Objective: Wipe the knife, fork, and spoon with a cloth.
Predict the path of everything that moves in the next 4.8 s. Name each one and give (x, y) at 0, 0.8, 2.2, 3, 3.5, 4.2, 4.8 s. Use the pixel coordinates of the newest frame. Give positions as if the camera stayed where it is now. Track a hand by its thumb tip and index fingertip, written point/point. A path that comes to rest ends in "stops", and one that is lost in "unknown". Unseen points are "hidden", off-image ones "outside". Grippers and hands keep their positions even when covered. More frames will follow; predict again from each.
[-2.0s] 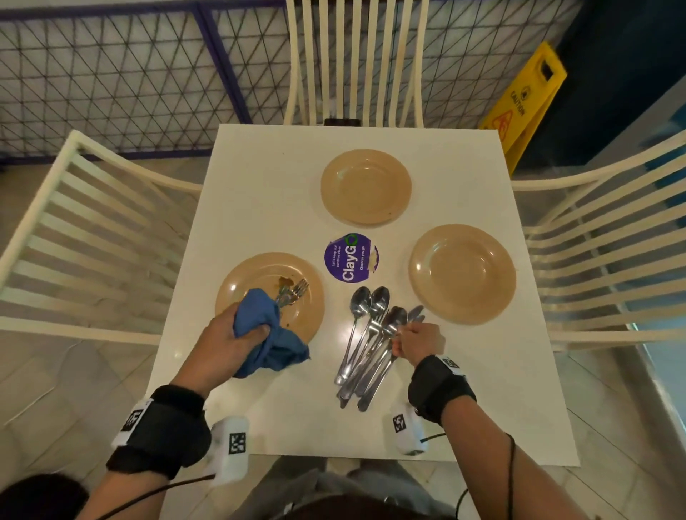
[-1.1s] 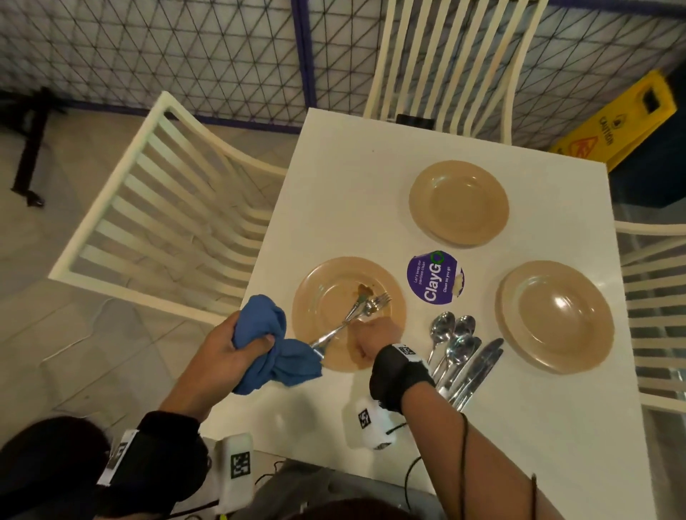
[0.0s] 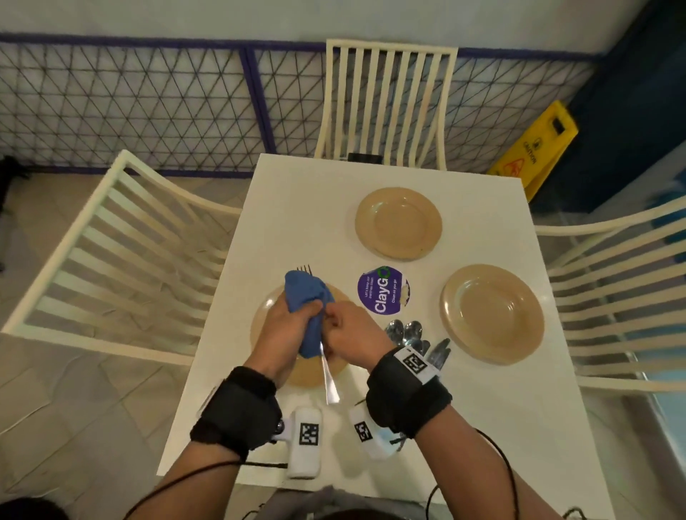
blue cloth: (308, 306) (322, 299) (402, 347) (421, 360) (313, 336) (204, 348) (172, 359)
metal fork: (319, 336) (362, 318) (389, 339) (437, 302) (410, 384) hidden hidden
left hand: (316, 303)/(318, 294) (318, 277)/(334, 273) (406, 316)/(408, 319) (432, 345)/(433, 343) (324, 329)/(321, 314) (205, 331)/(203, 320) (169, 345)/(172, 332)
right hand: (327, 330)/(327, 336) (365, 313)/(365, 327) (408, 273)/(407, 286) (462, 261)/(457, 274) (442, 343)/(437, 351) (325, 339)/(315, 330) (308, 352)/(301, 348)

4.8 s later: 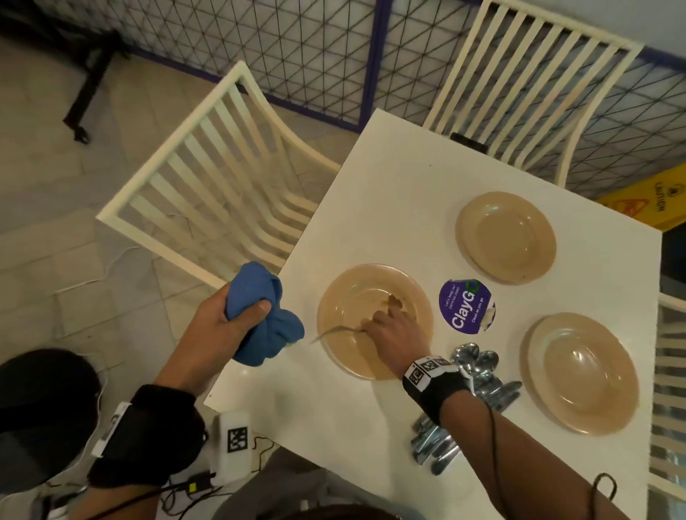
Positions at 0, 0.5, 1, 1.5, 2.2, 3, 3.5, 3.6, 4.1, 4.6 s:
blue cloth: (262, 315) (366, 307) (430, 349) (412, 360) (454, 310) (485, 356) (543, 422) (542, 425) (561, 462) (580, 452)
metal fork: (354, 329) (409, 291) (463, 307) (497, 309) (484, 381) (497, 399) (541, 449) (543, 454) (630, 447) (627, 435)
left hand: (263, 300)/(267, 287) (369, 304)/(382, 284) (447, 335)/(439, 325) (427, 339)/(429, 319) (468, 304)/(460, 287) (495, 349)/(498, 335) (561, 409)/(570, 396) (559, 413)/(570, 399) (587, 449)/(579, 431) (609, 433)/(600, 419)
right hand: (373, 342)/(367, 335) (402, 301)/(397, 295) (453, 306)/(444, 311) (489, 290)/(485, 296) (478, 349)/(475, 371) (498, 385)/(493, 413) (575, 388)/(566, 381) (569, 392)/(560, 383) (648, 391)/(633, 390) (629, 381)/(620, 383)

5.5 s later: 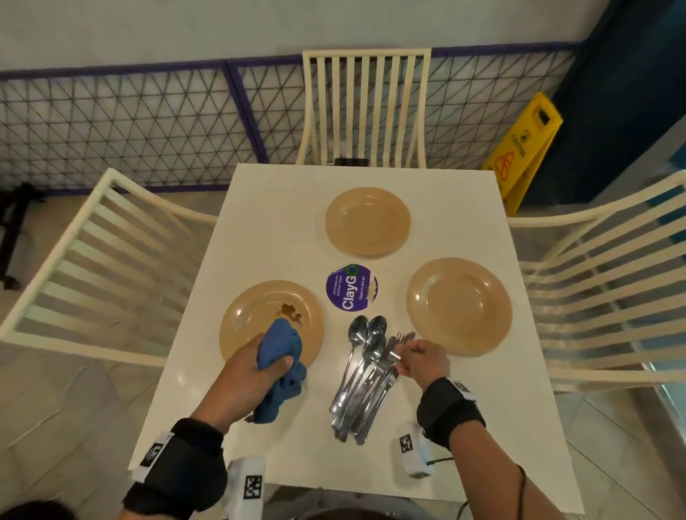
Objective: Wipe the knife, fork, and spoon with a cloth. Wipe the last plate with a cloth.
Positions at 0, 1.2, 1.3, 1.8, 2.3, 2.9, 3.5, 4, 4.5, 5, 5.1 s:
blue cloth: (280, 367) (264, 329) (263, 329) (261, 309) (351, 316) (354, 322) (320, 317) (331, 327) (351, 346) (380, 331) (353, 304)
tan plate: (272, 330) (254, 321) (252, 320) (279, 316) (331, 299) (356, 310) (370, 324) (365, 339) (380, 336) (383, 322) (384, 330)
left hand: (290, 359)/(292, 354) (257, 344)/(266, 335) (262, 342)/(267, 330) (252, 344)/(262, 312) (338, 353)/(357, 316) (345, 355)/(359, 322) (318, 349)/(329, 312) (331, 362)/(352, 326) (351, 375)/(376, 343) (376, 363)/(396, 330) (346, 332)/(362, 298)
right hand: (397, 349)/(399, 353) (287, 334)/(293, 322) (286, 332)/(287, 317) (328, 303)/(319, 297) (388, 282)/(371, 277) (417, 280)/(398, 276) (430, 286)/(408, 284) (430, 296)/(404, 298) (451, 291)/(422, 294) (463, 286)/(430, 289) (459, 295)/(427, 295)

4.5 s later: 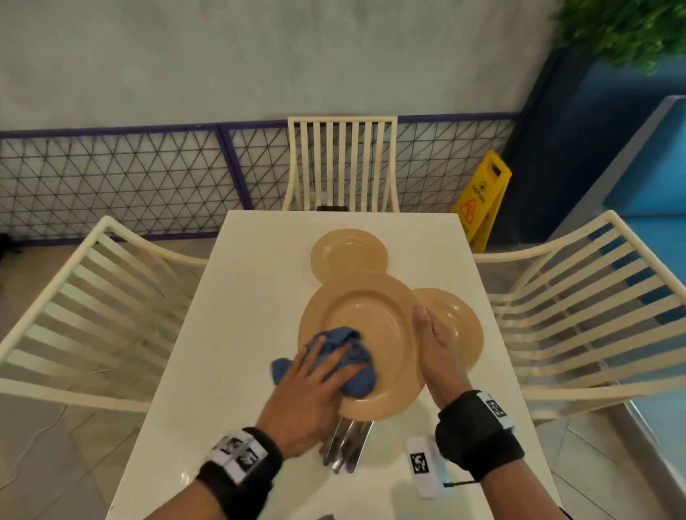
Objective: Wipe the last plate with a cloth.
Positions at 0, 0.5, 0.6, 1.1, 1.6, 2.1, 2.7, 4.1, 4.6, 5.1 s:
blue cloth: (338, 362) (363, 347) (337, 325) (341, 295) (349, 290) (357, 293) (382, 336) (399, 297) (361, 297) (282, 367)
tan plate: (363, 345) (365, 334) (366, 340) (366, 319) (346, 346) (348, 327) (375, 314) hidden hidden (299, 323)
left hand: (339, 390)/(360, 358) (361, 375)/(377, 343) (333, 350)/(346, 318) (342, 316)/(349, 284) (354, 311)/(359, 276) (375, 312)/(380, 268) (388, 363)/(398, 322) (411, 318)/(429, 291) (370, 321)/(381, 288) (249, 325)/(273, 321)
right hand: (420, 304)/(397, 309) (430, 299)/(404, 305) (427, 307)/(401, 310) (420, 287)/(395, 292) (408, 309)/(383, 313) (407, 289)/(385, 289) (433, 282)/(412, 289) unknown

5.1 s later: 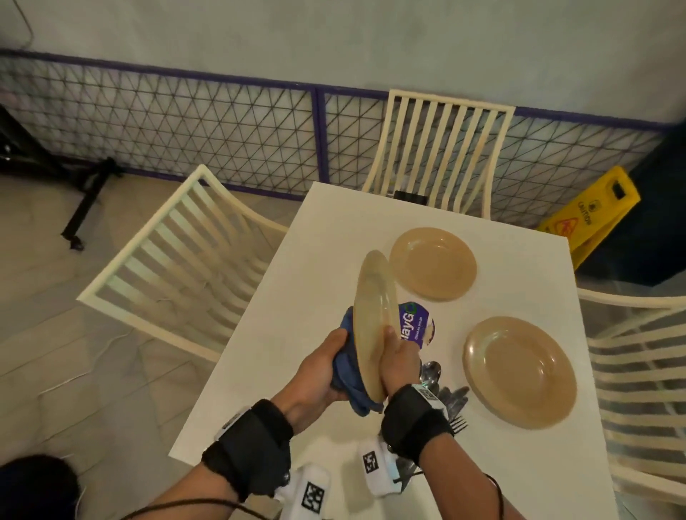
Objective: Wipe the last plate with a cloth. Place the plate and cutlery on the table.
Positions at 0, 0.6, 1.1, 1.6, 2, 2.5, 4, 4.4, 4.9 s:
blue cloth: (349, 365) (260, 402) (254, 411) stops
tan plate: (376, 325) (329, 315) (320, 303) (311, 293) (305, 285) stops
tan plate: (520, 371) (520, 371) (520, 371) (520, 371) (520, 371) (520, 371) (520, 371) (513, 372) (528, 345)
left hand: (341, 327)/(365, 328) (259, 420)/(279, 408) unknown
right hand: (392, 324)/(389, 345) (368, 327)/(374, 324) unknown

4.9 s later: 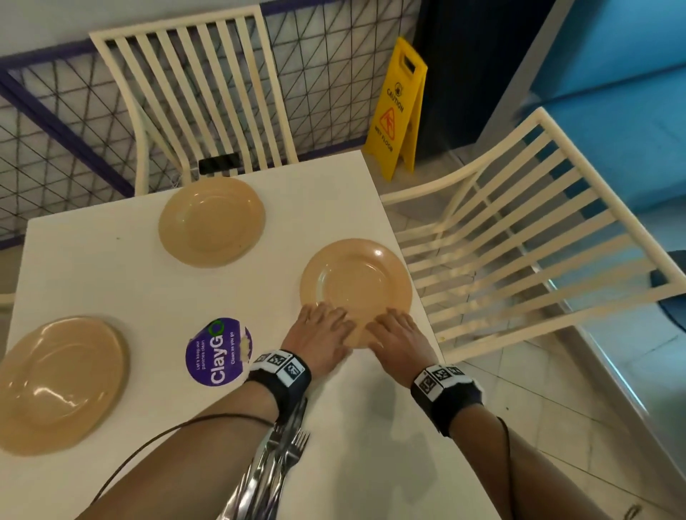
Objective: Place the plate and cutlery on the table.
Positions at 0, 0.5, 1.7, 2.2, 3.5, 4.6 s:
metal spoon: hidden hidden (199, 424) (123, 486) (52, 307) (63, 308)
left hand: (350, 345)/(354, 318) (331, 320)/(334, 299) (196, 449)/(204, 440) outside/(76, 505) (2, 320)/(12, 312) (76, 423)/(90, 406)
right hand: (374, 346)/(373, 332) (364, 355)/(361, 339) (216, 371)/(215, 378) (192, 452)/(190, 447) (108, 295)/(101, 291) (217, 361)/(218, 358)

